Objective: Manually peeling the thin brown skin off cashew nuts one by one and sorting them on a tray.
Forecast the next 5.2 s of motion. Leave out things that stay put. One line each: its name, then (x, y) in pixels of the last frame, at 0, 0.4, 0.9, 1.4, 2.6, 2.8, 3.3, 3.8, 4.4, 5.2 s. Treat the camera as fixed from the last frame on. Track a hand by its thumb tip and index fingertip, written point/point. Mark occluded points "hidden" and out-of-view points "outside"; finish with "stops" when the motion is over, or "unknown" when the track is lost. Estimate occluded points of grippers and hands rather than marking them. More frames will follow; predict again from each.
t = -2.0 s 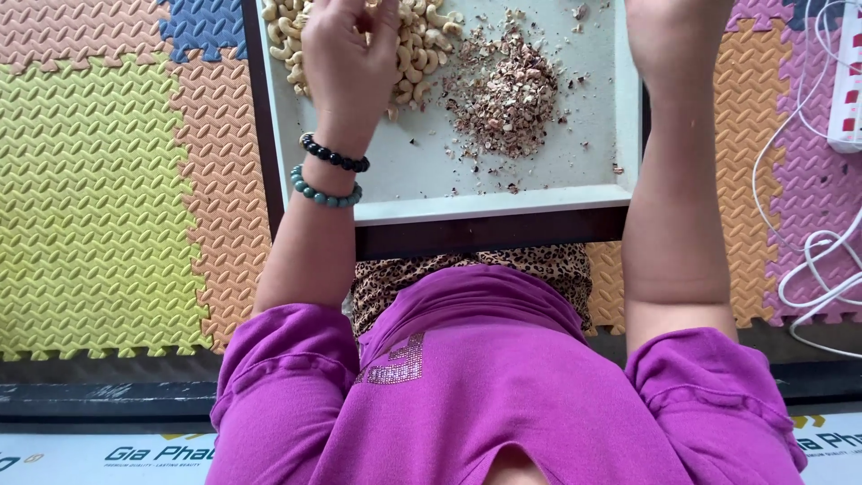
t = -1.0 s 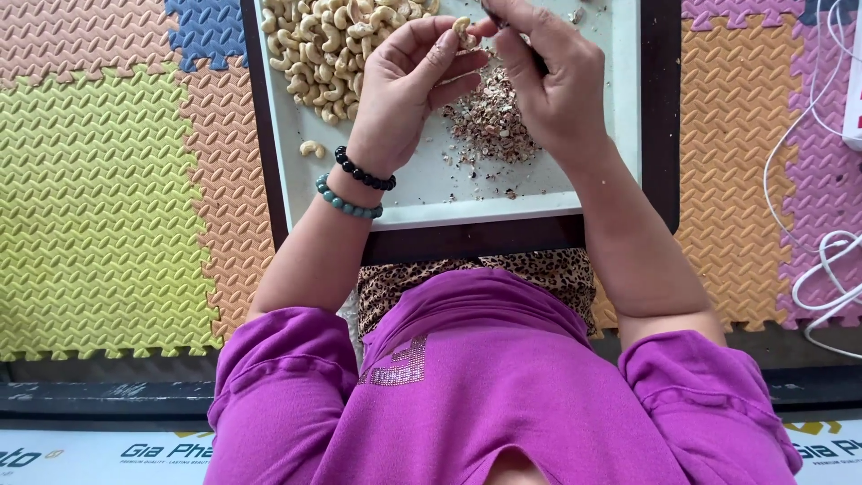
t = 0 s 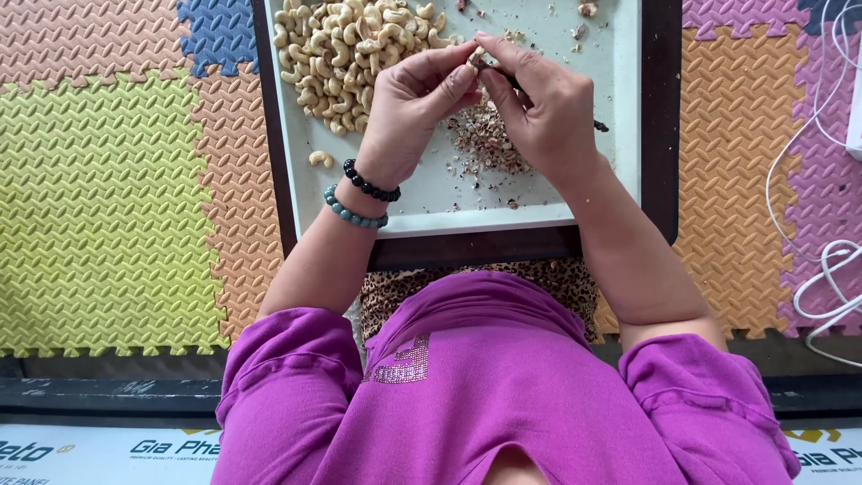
right hand: (485, 74)/(484, 36) (482, 85)/(484, 35) (491, 78)/(487, 39) (487, 78)/(482, 49) (487, 61)/(480, 31) (487, 56)/(480, 34) (483, 69)/(483, 28) stops

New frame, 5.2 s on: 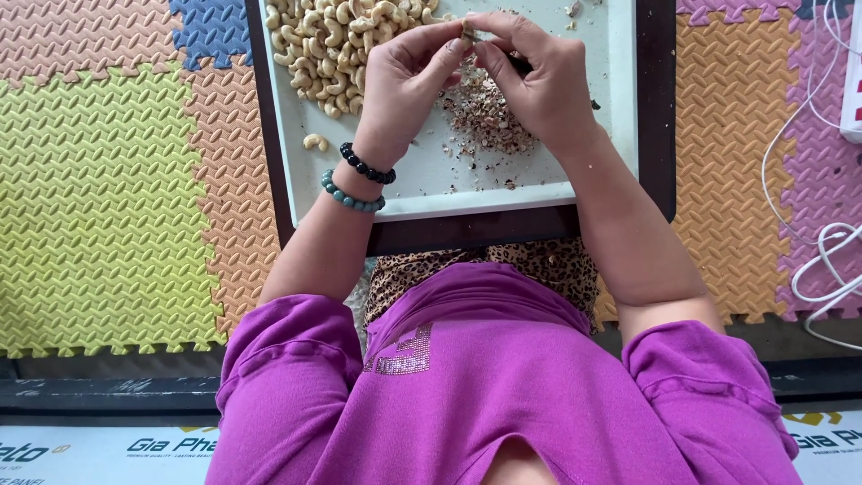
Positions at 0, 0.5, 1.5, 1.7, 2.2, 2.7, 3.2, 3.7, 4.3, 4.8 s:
small black-handled peeling knife: (520, 63) (535, 66) (523, 60) (515, 64) (527, 50) (517, 62) (675, 80) (560, 22) (518, 58) (519, 56)
left hand: (460, 50)/(464, 25) (453, 44)/(460, 27) (445, 47)/(449, 24) (446, 47)/(452, 26) (437, 39)/(444, 1) (447, 40)/(458, 13) (377, 9)/outside (464, 48)/(467, 13) (439, 32)/(438, 5) (446, 38)/(448, 6)
right hand: (476, 53)/(472, 18) (480, 43)/(468, 17) (480, 48)/(475, 11) (472, 50)/(465, 17) (487, 37)/(480, 13) (477, 46)/(470, 14) (530, 3)/(526, 2) (518, 12)/(533, 1) (480, 41)/(471, 8) (475, 51)/(466, 23)

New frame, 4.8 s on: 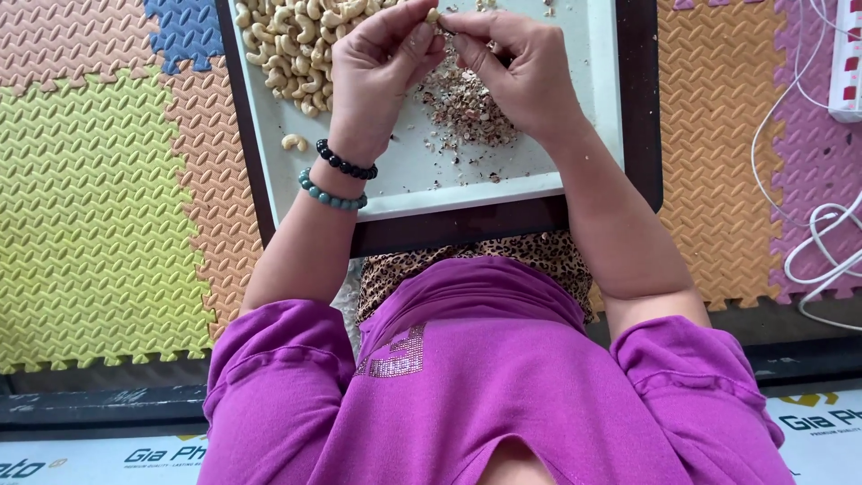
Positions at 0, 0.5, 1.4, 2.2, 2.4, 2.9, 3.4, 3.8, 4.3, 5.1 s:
small black-handled peeling knife: (498, 51) (497, 60) (496, 60) (500, 47) (502, 46) (494, 53) (502, 44) (503, 52) (506, 44) (510, 31)
left hand: (424, 36)/(424, 3) (432, 41)/(432, 17) (429, 39)/(427, 5) (438, 48)/(442, 21) (430, 41)/(430, 13) (440, 48)/(432, 17) (429, 42)/(433, 18) (427, 38)/(432, 16) (359, 24)/(359, 30) (460, 60)/(460, 19)
right hand: (454, 48)/(443, 19) (452, 49)/(442, 29) (449, 48)/(445, 8) (457, 38)/(449, 21) (460, 37)/(458, 3) (449, 44)/(439, 25) (458, 39)/(454, 6) (454, 49)/(449, 13) (519, 3)/(523, 4) (463, 43)/(474, 17)

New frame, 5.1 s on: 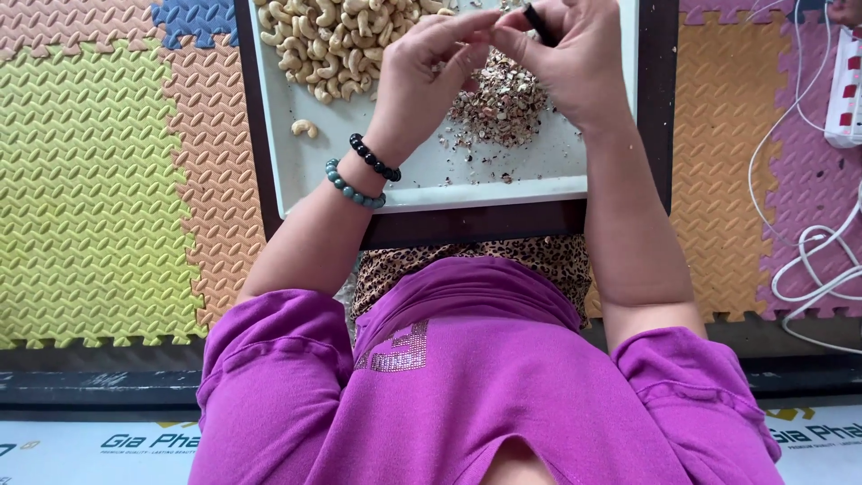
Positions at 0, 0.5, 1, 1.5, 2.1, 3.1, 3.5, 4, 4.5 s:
small black-handled peeling knife: (540, 26) (536, 57) (533, 55) (538, 72) (533, 48) (524, 66) (519, 61) (544, 44) (540, 41)
cashew nut: (482, 36) (461, 14) (470, 12) (466, 27) (470, 10) (471, 19) (472, 19) (473, 17) (482, 34)
left hand: (485, 51)/(491, 8) (446, 23)/(457, 2) (451, 26)/(459, 6) (460, 32)/(463, 23) (452, 23)/(459, 7) (462, 40)/(464, 12) (463, 45)/(460, 18) (464, 43)/(463, 12) (482, 51)/(483, 30)
right hand: (491, 34)/(504, 7) (483, 40)/(481, 1) (483, 37)/outside (482, 44)/(472, 21) (490, 33)/(485, 2) (469, 50)/(479, 4) (476, 39)/outside (498, 22)/outside (481, 43)/outside

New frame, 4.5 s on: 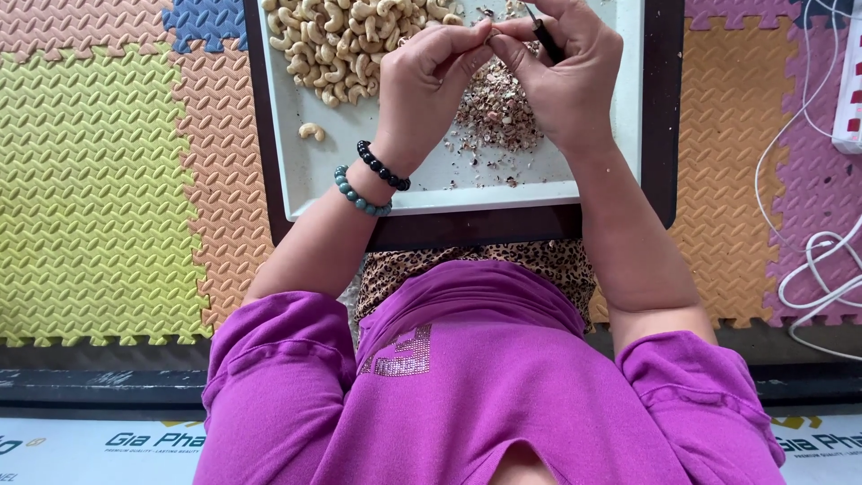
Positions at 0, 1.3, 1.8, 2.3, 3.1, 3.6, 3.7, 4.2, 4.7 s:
small black-handled peeling knife: (548, 43) (542, 51) (558, 37) (557, 49) (552, 46) (555, 53) (560, 47) (558, 57) (539, 70)
cashew nut: (490, 35) (487, 40) (490, 39) (490, 38) (488, 34) (490, 47) (491, 45) (478, 14) (484, 22)
left hand: (490, 53)/(491, 31) (480, 50)/(483, 37) (481, 50)/(482, 33) (481, 47)/(484, 30) (482, 48)/(486, 24) (481, 57)/(489, 34) (481, 56)/(491, 37) (470, 38)/(472, 4) (472, 42)/(475, 5)
right hand: (489, 44)/outside (480, 47)/outside (499, 32)/outside (486, 47)/outside (489, 40)/outside (494, 56)/outside (496, 56)/outside (518, 33)/outside (487, 53)/(497, 2)

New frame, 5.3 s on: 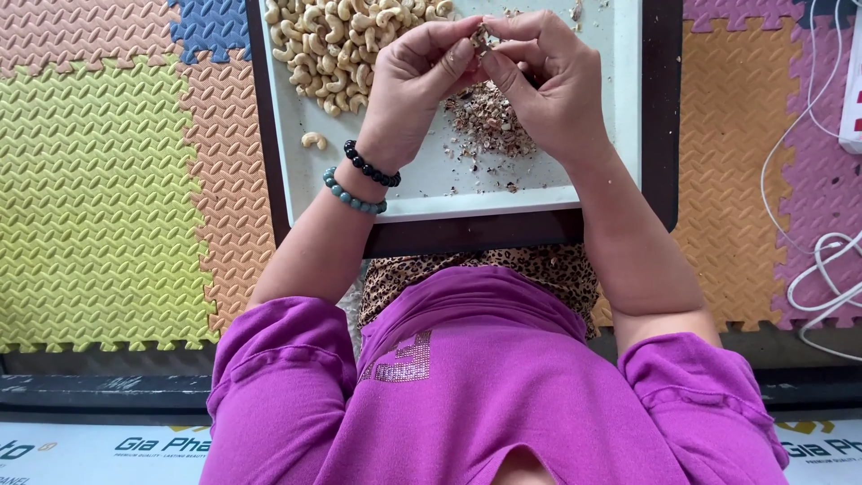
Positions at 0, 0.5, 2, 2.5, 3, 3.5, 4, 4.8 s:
small black-handled peeling knife: (531, 74) (529, 75) (534, 75) (537, 69) (716, 37) (642, 42) (552, 48) (533, 63)
left hand: (467, 52)/(477, 23) (463, 47)/(473, 18) (476, 51)/(463, 38) (478, 45)/(465, 14) (396, 20)/outside (475, 42)/(471, 3) (455, 32)/(466, 9) (465, 44)/(470, 8)
right hand: (482, 64)/(492, 33) (480, 61)/(487, 26) (485, 62)/(488, 16) (491, 45)/(485, 16) outside outside (512, 19)/(504, 13) (478, 52)/(485, 6)

